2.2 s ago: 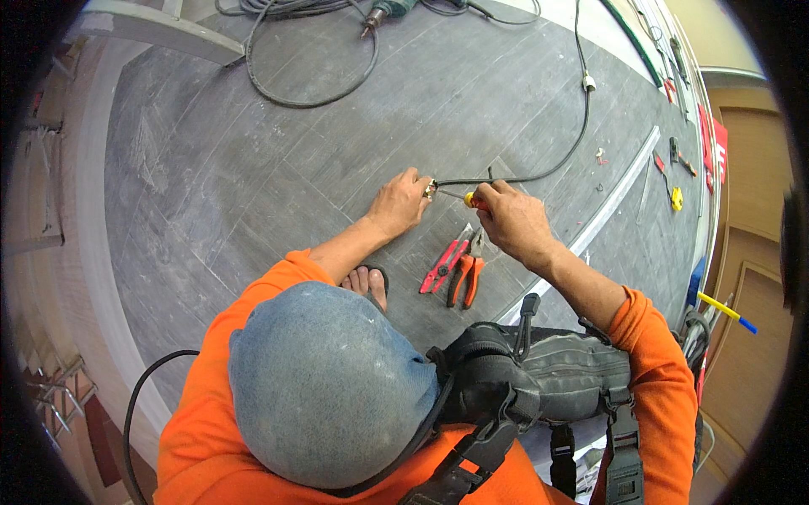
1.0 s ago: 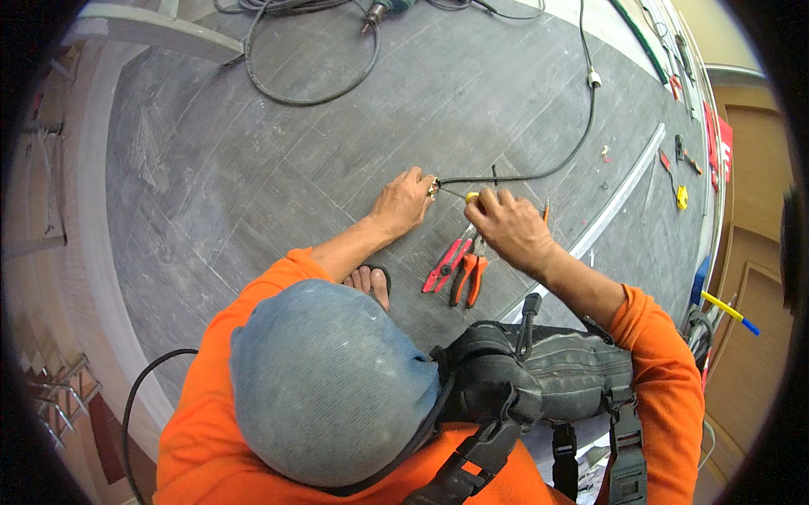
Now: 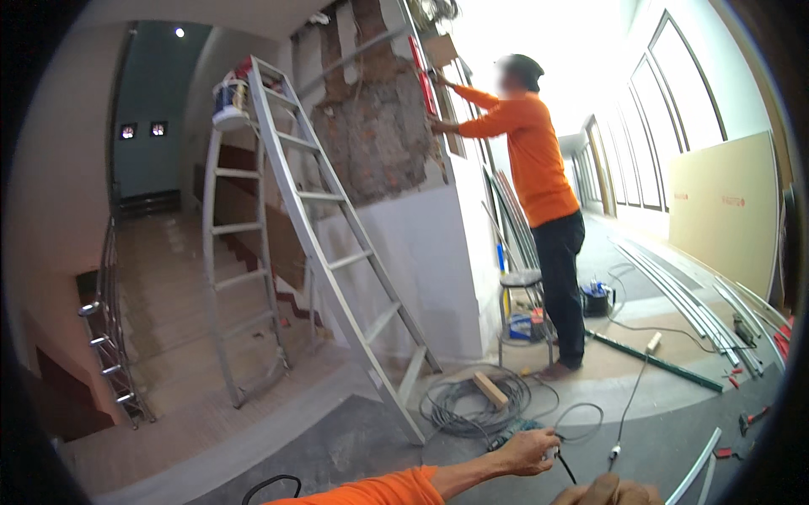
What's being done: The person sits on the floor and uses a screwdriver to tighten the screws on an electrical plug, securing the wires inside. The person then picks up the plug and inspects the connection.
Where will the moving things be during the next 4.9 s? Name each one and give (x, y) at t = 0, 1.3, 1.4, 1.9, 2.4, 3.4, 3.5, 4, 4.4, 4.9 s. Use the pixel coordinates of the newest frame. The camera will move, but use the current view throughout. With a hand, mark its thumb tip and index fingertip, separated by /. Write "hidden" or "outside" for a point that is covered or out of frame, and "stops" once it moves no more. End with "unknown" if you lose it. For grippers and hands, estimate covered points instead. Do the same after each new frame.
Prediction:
red and yellow screwdriver: hidden hidden hidden (666, 479) (614, 473) outside (664, 484) (640, 472) (608, 464) (595, 466)
electrical plug on black cord: (552, 449) (516, 443) (518, 446) (512, 436) (511, 437) (507, 438) (503, 446) (506, 442) (498, 443) hidden
left hand: (549, 459)/(554, 446) (517, 455)/(520, 444) (516, 455)/(520, 445) (508, 448)/(519, 439) (512, 440)/(507, 431) (515, 449)/(514, 444) (506, 455)/(509, 448) (511, 452)/(513, 444) (508, 451)/(507, 437) (514, 449)/(515, 429)

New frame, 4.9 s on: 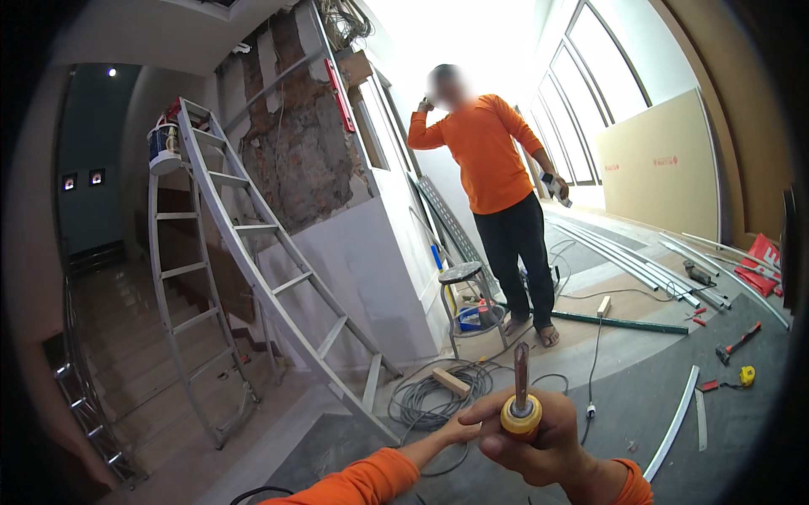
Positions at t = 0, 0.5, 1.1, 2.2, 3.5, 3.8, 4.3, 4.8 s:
red and yellow screwdriver: (521, 413) (518, 409) (608, 403) (647, 477) (635, 390) (628, 387) (621, 388) (618, 392)
left hand: (494, 424)/(492, 406) (492, 424)/(491, 409) (491, 433)/(491, 425) stops
right hand: (479, 441)/(472, 424) (478, 434)/(468, 415) (578, 419)/(553, 416) outside (595, 432)/(581, 418) (591, 429)/(575, 417) (583, 429)/(567, 414) (578, 434)/(563, 417)

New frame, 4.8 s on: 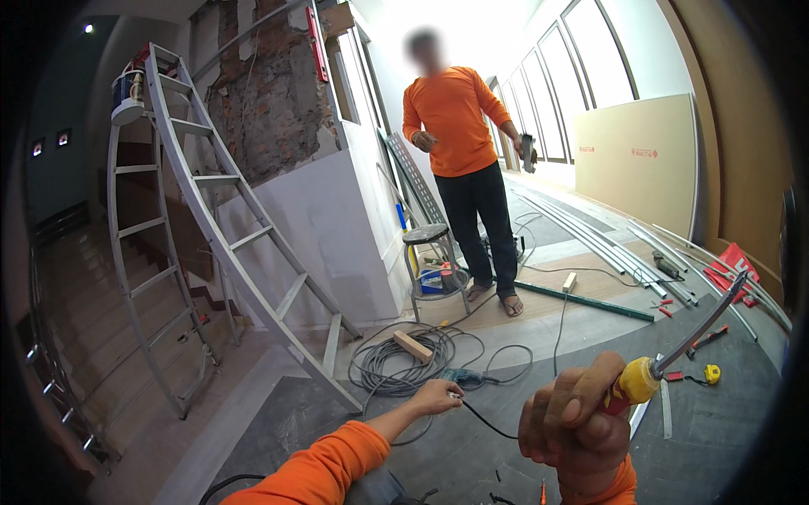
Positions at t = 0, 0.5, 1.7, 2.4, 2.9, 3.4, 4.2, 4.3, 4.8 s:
red and yellow screwdriver: (640, 379) (638, 381) (622, 380) (621, 383) (620, 383) (603, 478) hidden hidden hidden
electrical plug on black cord: (454, 395) (454, 394) (455, 396) (455, 396) (455, 396) (466, 397) (429, 407) stops
left hand: (460, 405)/(461, 395) (460, 404)/(460, 395) (461, 405)/(460, 395) (459, 404)/(460, 395) (459, 404)/(460, 395) (469, 406)/(470, 396) (427, 415)/(424, 413) (426, 415)/(422, 413) (427, 410)/(422, 404)
right hand: (600, 424)/(577, 403) (595, 428)/(574, 405) (580, 424)/(561, 403) (579, 427)/(558, 407) (578, 428)/(556, 408) outside outside unknown

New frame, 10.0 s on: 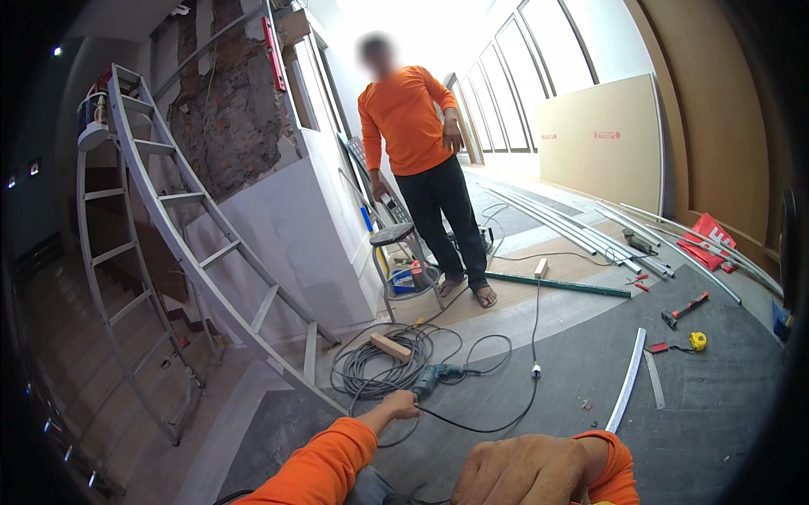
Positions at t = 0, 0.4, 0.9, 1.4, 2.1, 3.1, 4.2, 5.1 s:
red and yellow screwdriver: hidden hidden hidden hidden hidden (631, 455) hidden (648, 333)
left hand: (417, 413)/(413, 406) (414, 412)/(412, 408) (424, 407)/(414, 404) (429, 402)/(414, 398) (435, 398)/(422, 394) (434, 407)/(422, 403) stops

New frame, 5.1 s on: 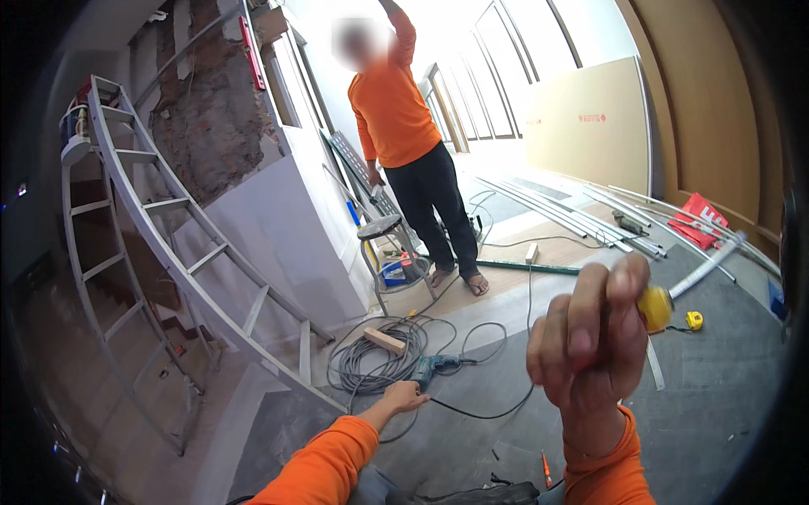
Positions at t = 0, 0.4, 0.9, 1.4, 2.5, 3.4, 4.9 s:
red and yellow screwdriver: (654, 308) (641, 281) (641, 279) (640, 312) (627, 330) (502, 178) (761, 325)
electrical plug on black cord: (420, 394) (419, 390) (421, 390) (422, 389) (423, 395) (467, 383) (467, 383)
left hand: (429, 397)/(416, 394) (427, 396)/(416, 390) (428, 397)/(418, 390) (430, 393)/(418, 389) (431, 399)/(418, 397) (473, 389)/(462, 378) (471, 388)/(460, 385)
right hand: (639, 305)/(613, 293) (620, 267)/(595, 261) (611, 266)/(602, 260) (611, 310)/(576, 293) (584, 339)/(549, 316) (471, 228)/(504, 153) (734, 276)/(716, 267)

